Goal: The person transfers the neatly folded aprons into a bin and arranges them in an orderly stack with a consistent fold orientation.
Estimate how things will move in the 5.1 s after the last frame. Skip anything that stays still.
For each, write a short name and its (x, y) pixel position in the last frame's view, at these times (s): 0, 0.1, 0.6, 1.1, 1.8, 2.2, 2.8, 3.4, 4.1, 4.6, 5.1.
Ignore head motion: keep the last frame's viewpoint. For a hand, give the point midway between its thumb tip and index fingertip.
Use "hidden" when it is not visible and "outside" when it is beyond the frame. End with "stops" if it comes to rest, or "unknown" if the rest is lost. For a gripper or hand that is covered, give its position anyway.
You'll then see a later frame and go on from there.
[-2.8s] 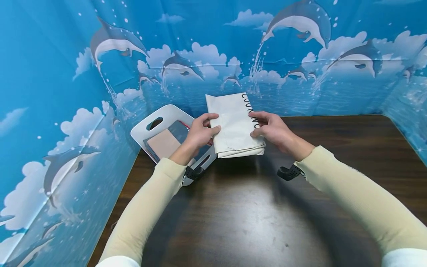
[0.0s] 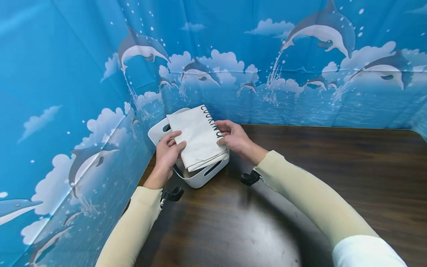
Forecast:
folded white apron with black lettering: (198, 138) (198, 138) (198, 136) (196, 136) (192, 138) (191, 139) stops

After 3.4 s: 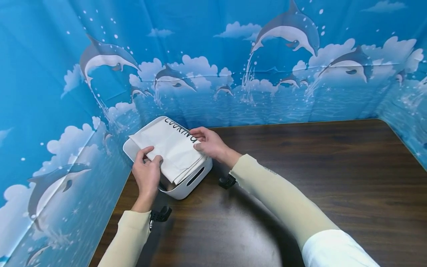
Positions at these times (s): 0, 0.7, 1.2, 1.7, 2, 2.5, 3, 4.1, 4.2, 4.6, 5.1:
left hand: (151, 152) (153, 153) (153, 152) (153, 152) (153, 152) (152, 152) (151, 153) (149, 149) (148, 149) (149, 147) (146, 146)
right hand: (186, 139) (187, 139) (187, 139) (187, 139) (187, 139) (186, 139) (186, 140) (184, 134) (184, 132) (184, 129) (181, 129)

